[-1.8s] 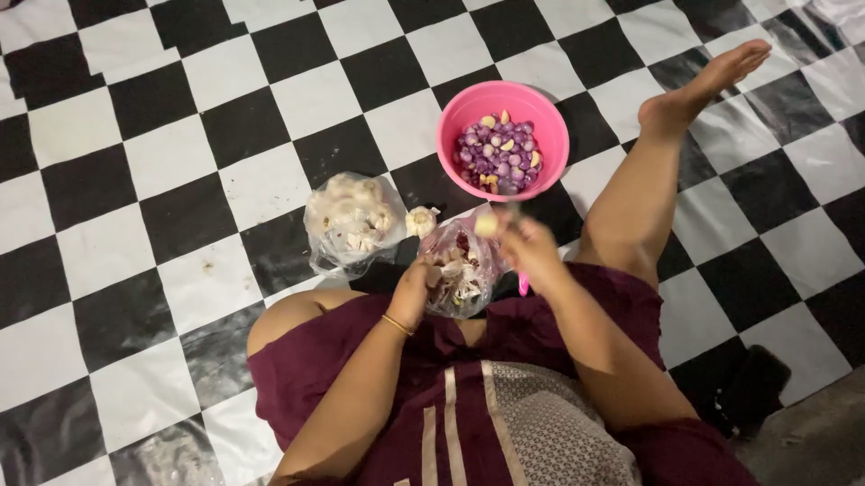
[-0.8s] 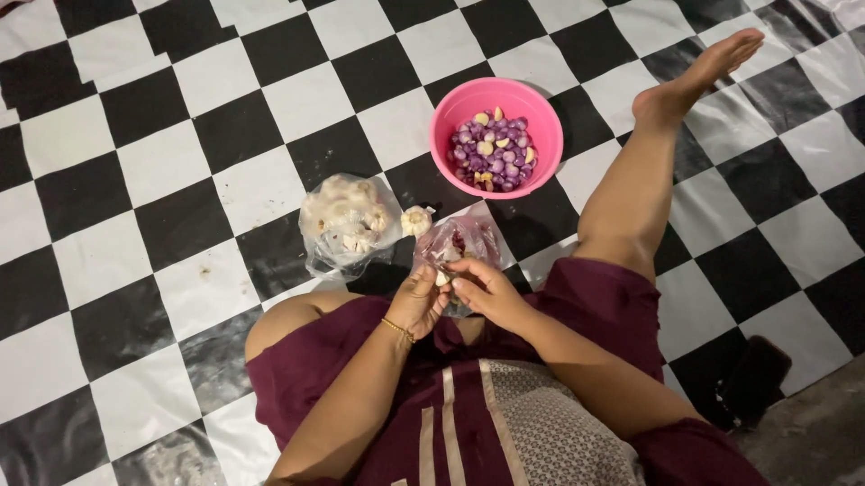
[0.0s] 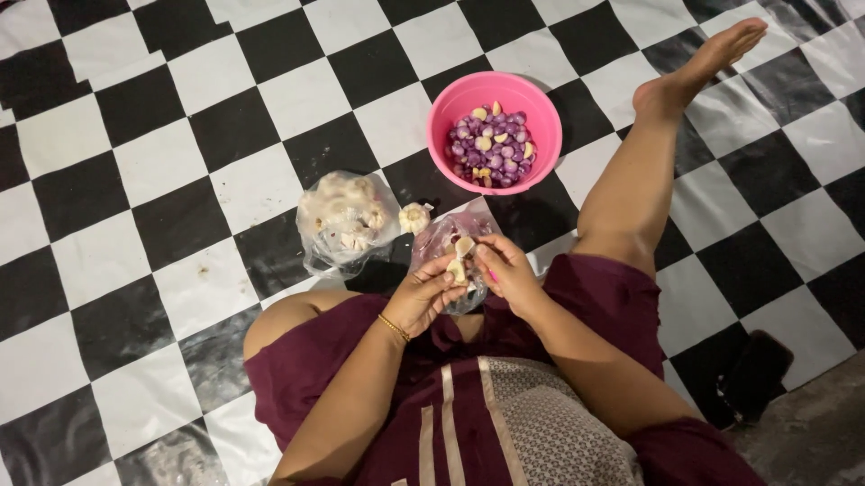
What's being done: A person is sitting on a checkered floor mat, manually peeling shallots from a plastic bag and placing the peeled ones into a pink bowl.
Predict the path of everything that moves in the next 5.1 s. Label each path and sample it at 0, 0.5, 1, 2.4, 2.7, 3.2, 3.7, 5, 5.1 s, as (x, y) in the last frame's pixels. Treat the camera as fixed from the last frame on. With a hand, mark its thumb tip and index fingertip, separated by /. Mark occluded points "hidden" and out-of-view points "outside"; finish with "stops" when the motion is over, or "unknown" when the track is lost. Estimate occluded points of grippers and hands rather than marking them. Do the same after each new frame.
small knife with pink handle: (487, 271) (456, 274) (455, 270) (478, 269) (476, 272) (477, 270) (484, 262) (456, 268) (457, 266)
small garlic clove: (456, 269) (441, 259) (440, 253) (450, 272) (452, 273) (450, 265) (468, 259) (509, 166) (509, 166)
left hand: (452, 274)/(456, 256) (437, 271)/(438, 260) (439, 267)/(442, 258) (452, 278)/(440, 269) (451, 282)/(442, 272) (446, 273)/(442, 264) (419, 265)/(424, 259) (436, 269)/(432, 268) (433, 265)/(431, 263)
right hand: (481, 247)/(476, 240) (457, 283)/(450, 261) (452, 276)/(449, 260) (453, 289)/(454, 267) (456, 293)/(455, 269) (463, 279)/(458, 263) (475, 268)/(470, 258) (456, 274)/(448, 262) (461, 268)/(450, 257)

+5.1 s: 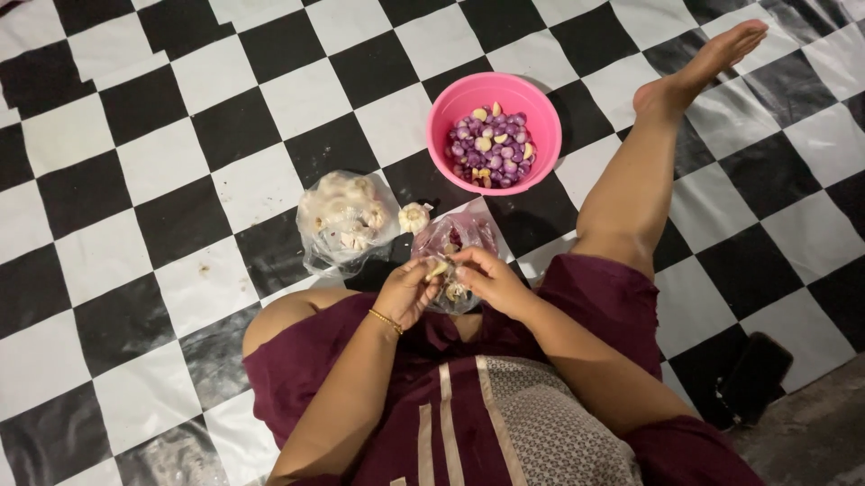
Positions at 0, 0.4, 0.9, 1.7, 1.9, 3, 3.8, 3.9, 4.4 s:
small knife with pink handle: (457, 266) (470, 283) (468, 275) (454, 273) (453, 272) (462, 272) (478, 271) stops
left hand: (433, 265)/(432, 263) (442, 262)/(435, 255) (442, 275)/(438, 260) (447, 281)/(441, 265) (441, 284)/(439, 266) (445, 292)/(444, 268) (452, 286)/(443, 267) (448, 276)/(443, 265) (445, 270)/(440, 263)

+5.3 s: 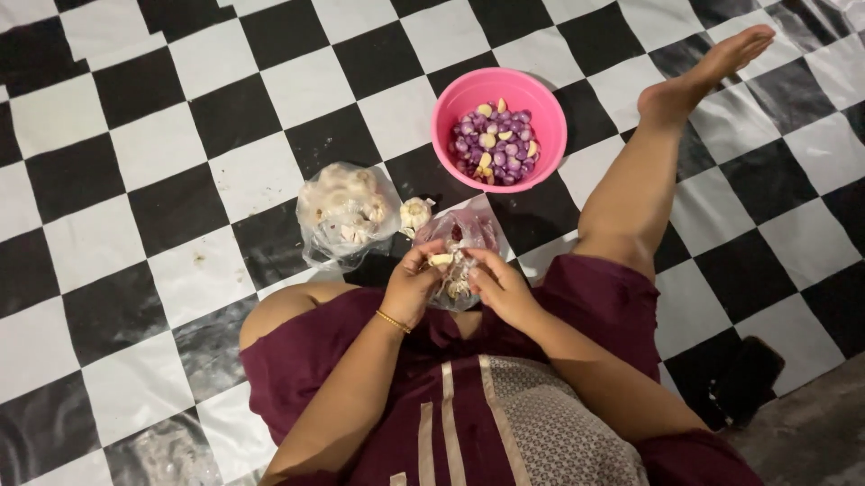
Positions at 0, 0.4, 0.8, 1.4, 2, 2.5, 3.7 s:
small knife with pink handle: (469, 263) (469, 270) (465, 271) (478, 270) (479, 258) (471, 273) (489, 260)
left hand: (449, 270)/(444, 244) (456, 272)/(445, 262) (436, 257)/(439, 245) (443, 266)/(439, 252) (453, 274)/(447, 258) (459, 275)/(446, 255) (445, 262)/(451, 243)
right hand: (473, 269)/(466, 252) (472, 264)/(465, 255) (469, 271)/(460, 261) (483, 263)/(475, 253) (486, 253)/(474, 237) (469, 279)/(468, 268) (491, 252)/(484, 242)

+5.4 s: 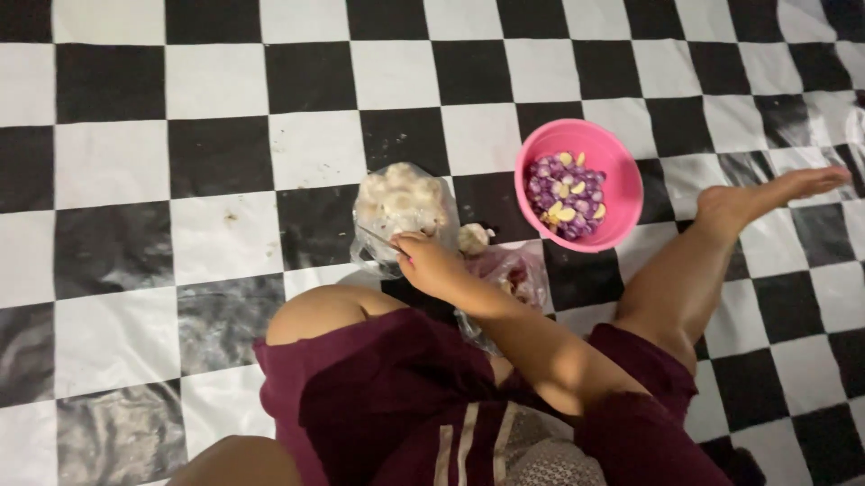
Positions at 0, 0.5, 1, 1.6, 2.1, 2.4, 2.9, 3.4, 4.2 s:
small knife with pink handle: (391, 244) (384, 232) (406, 238) (579, 379) (555, 368) (547, 362) (546, 365) (549, 364) (568, 350)
cream garlic clove: hidden hidden (411, 256) (540, 354) (532, 349) (542, 348) (546, 358) (535, 366) (531, 356)
right hand: (395, 254)/(392, 246) (398, 238)/(394, 231) (406, 263)/(418, 252) (539, 378)/(550, 357) (561, 384)/(557, 351) (555, 378)/(553, 351) (545, 375)/(547, 357) (547, 371)/(549, 360) (568, 345)/(560, 345)

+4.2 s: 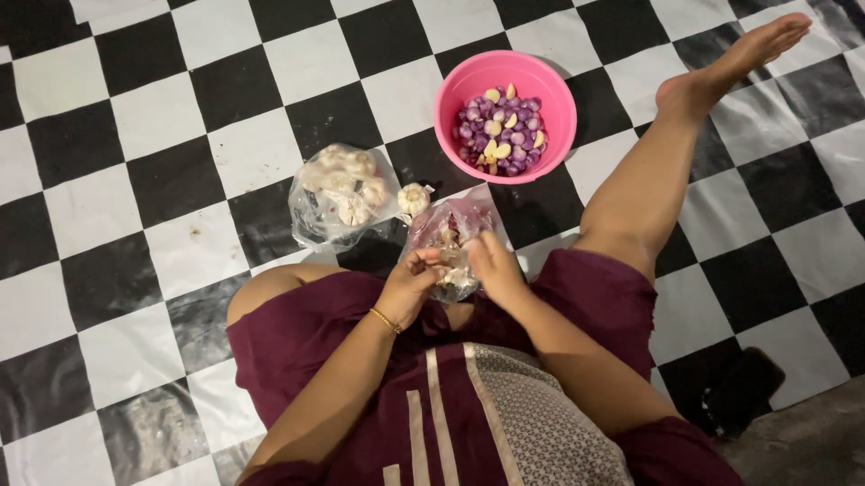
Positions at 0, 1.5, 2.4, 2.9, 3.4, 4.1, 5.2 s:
small knife with pink handle: (478, 250) (490, 288) (465, 260) (451, 267) (448, 264) (470, 281) (470, 280)
left hand: (449, 273)/(440, 253) (437, 260)/(436, 245) (448, 265)/(445, 253) (436, 267)/(440, 252) (440, 265)/(438, 255) (447, 264)/(437, 245) (431, 257)/(431, 244)
right hand: (474, 245)/(473, 248) (455, 265)/(455, 249) (462, 261)/(457, 261) (460, 276)/(448, 253) (459, 273)/(450, 255) (460, 258)/(452, 248) (464, 260)/(454, 250)

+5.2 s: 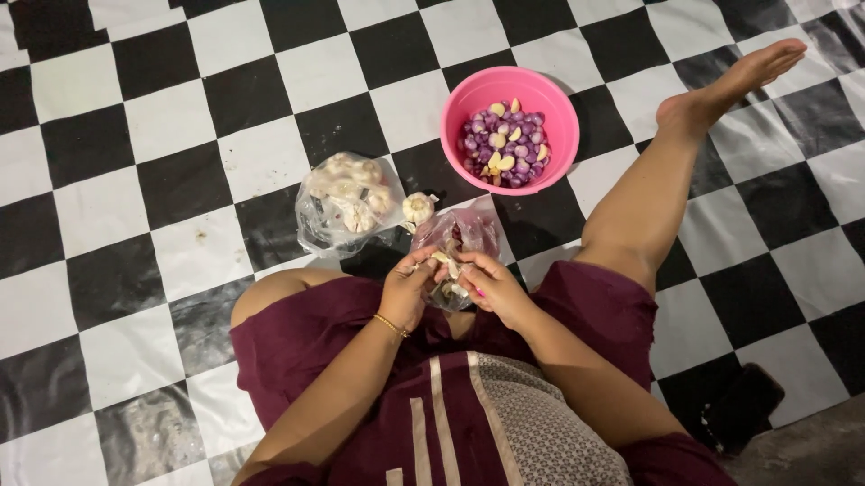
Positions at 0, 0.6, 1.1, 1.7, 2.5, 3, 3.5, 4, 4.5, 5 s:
small knife with pink handle: (473, 286) (471, 271) (469, 268) (461, 270) (474, 271) (533, 243) (453, 268) (456, 265) (454, 267) (446, 266)
cream garlic clove: (443, 259) (441, 264) (440, 263) (444, 265) (455, 270) (498, 206) (548, 133) stops
garlic clove with papery skin: hidden (424, 269) (421, 269) (424, 269) (427, 269) (438, 259) (432, 255) (437, 264) stops
right hand: (468, 267)/(458, 256) (472, 260)/(463, 251) (470, 267)/(462, 257) (466, 269)/(454, 257) (452, 287)/(461, 263) (548, 208)/(524, 202) (456, 273)/(447, 253) (458, 271)/(451, 256) (455, 279)/(451, 251) (456, 278)/(451, 262)

